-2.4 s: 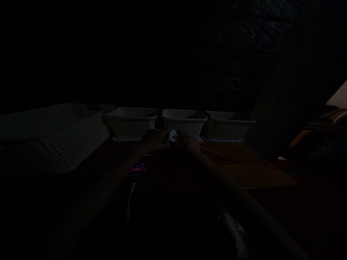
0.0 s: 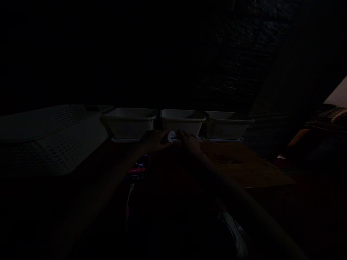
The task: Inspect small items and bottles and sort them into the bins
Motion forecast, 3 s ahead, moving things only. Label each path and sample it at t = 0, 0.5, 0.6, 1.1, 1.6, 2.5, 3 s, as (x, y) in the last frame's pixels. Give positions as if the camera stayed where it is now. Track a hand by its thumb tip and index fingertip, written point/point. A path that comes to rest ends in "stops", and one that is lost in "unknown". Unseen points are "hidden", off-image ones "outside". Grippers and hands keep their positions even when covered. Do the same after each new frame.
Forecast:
small white item with dark markings: (172, 136) (171, 138) (171, 138) (171, 134) (172, 135) (165, 144) (165, 138)
left hand: (171, 143)/(172, 132) (170, 144)/(169, 134) (170, 145)/(169, 135) (169, 141)/(167, 131) (158, 126)/(158, 126) (148, 127)/(151, 118) (149, 127)/(152, 118)
right hand: (177, 143)/(179, 135) (175, 141)/(176, 132) (174, 142)/(176, 132) (175, 140)/(175, 129) (177, 140)/(177, 130) (170, 147)/(170, 138) (164, 145)/(167, 135)

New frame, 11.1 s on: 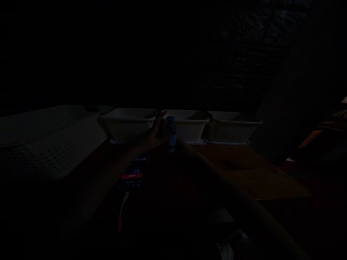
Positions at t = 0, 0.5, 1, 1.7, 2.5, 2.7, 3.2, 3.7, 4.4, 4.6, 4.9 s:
small plastic bottle with blue cap and label: (171, 135) (165, 135) (165, 135) (166, 135) (169, 136) (169, 136) (167, 135) (169, 126) (176, 131) (175, 133) (176, 134)
left hand: (171, 138)/(166, 114) (167, 133)/(163, 116) (168, 133)/(162, 115) (166, 146)/(160, 113) (170, 144)/(166, 116) (171, 145)/(167, 118) (169, 139)/(163, 118) (164, 132)/(157, 118) (175, 153)/(176, 144) (175, 152)/(176, 143) (170, 139)/(169, 134)

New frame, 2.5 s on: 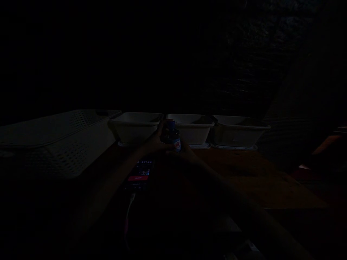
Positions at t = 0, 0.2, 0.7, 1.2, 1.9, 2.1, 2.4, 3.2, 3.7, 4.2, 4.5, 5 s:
small plastic bottle with blue cap and label: (175, 139) (175, 140) (173, 139) (175, 130) (181, 135) (180, 137) stops
left hand: (175, 148)/(171, 121) (176, 149)/(172, 122) (175, 143)/(169, 122) (170, 136)/(163, 122) (180, 156)/(181, 147) (180, 156)/(181, 147) (175, 143)/(175, 138) (174, 147)/(173, 123) (175, 147)/(174, 124) (175, 148)/(173, 124) (172, 137)/(171, 125) (176, 139)/(172, 126)
right hand: (168, 154)/(169, 140) (169, 152)/(171, 140) (172, 158)/(169, 142) (189, 138)/(189, 130) (180, 134)/(179, 131) (179, 137)/(178, 130) (178, 138)/(178, 130) (175, 146)/(175, 133) (175, 146)/(175, 134) (176, 146)/(179, 131) (180, 142)/(180, 132) (177, 143)/(180, 131)

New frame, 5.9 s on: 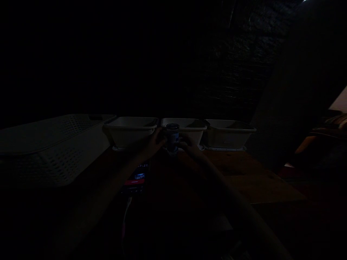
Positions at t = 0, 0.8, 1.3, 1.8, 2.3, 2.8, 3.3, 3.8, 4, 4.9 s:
left hand: (168, 139)/(166, 128) (171, 143)/(168, 132) (173, 145)/(169, 136) (172, 145)/(169, 135) (172, 145)/(169, 137) (173, 146)/(168, 139) (172, 145)/(169, 139) (171, 144)/(168, 140) stops
right hand: (176, 144)/(176, 136) (173, 148)/(173, 134) (170, 152)/(171, 138) (169, 153)/(171, 138) (169, 152)/(169, 138) (169, 152)/(170, 137) (169, 152)/(170, 138) (172, 149)/(168, 142) stops

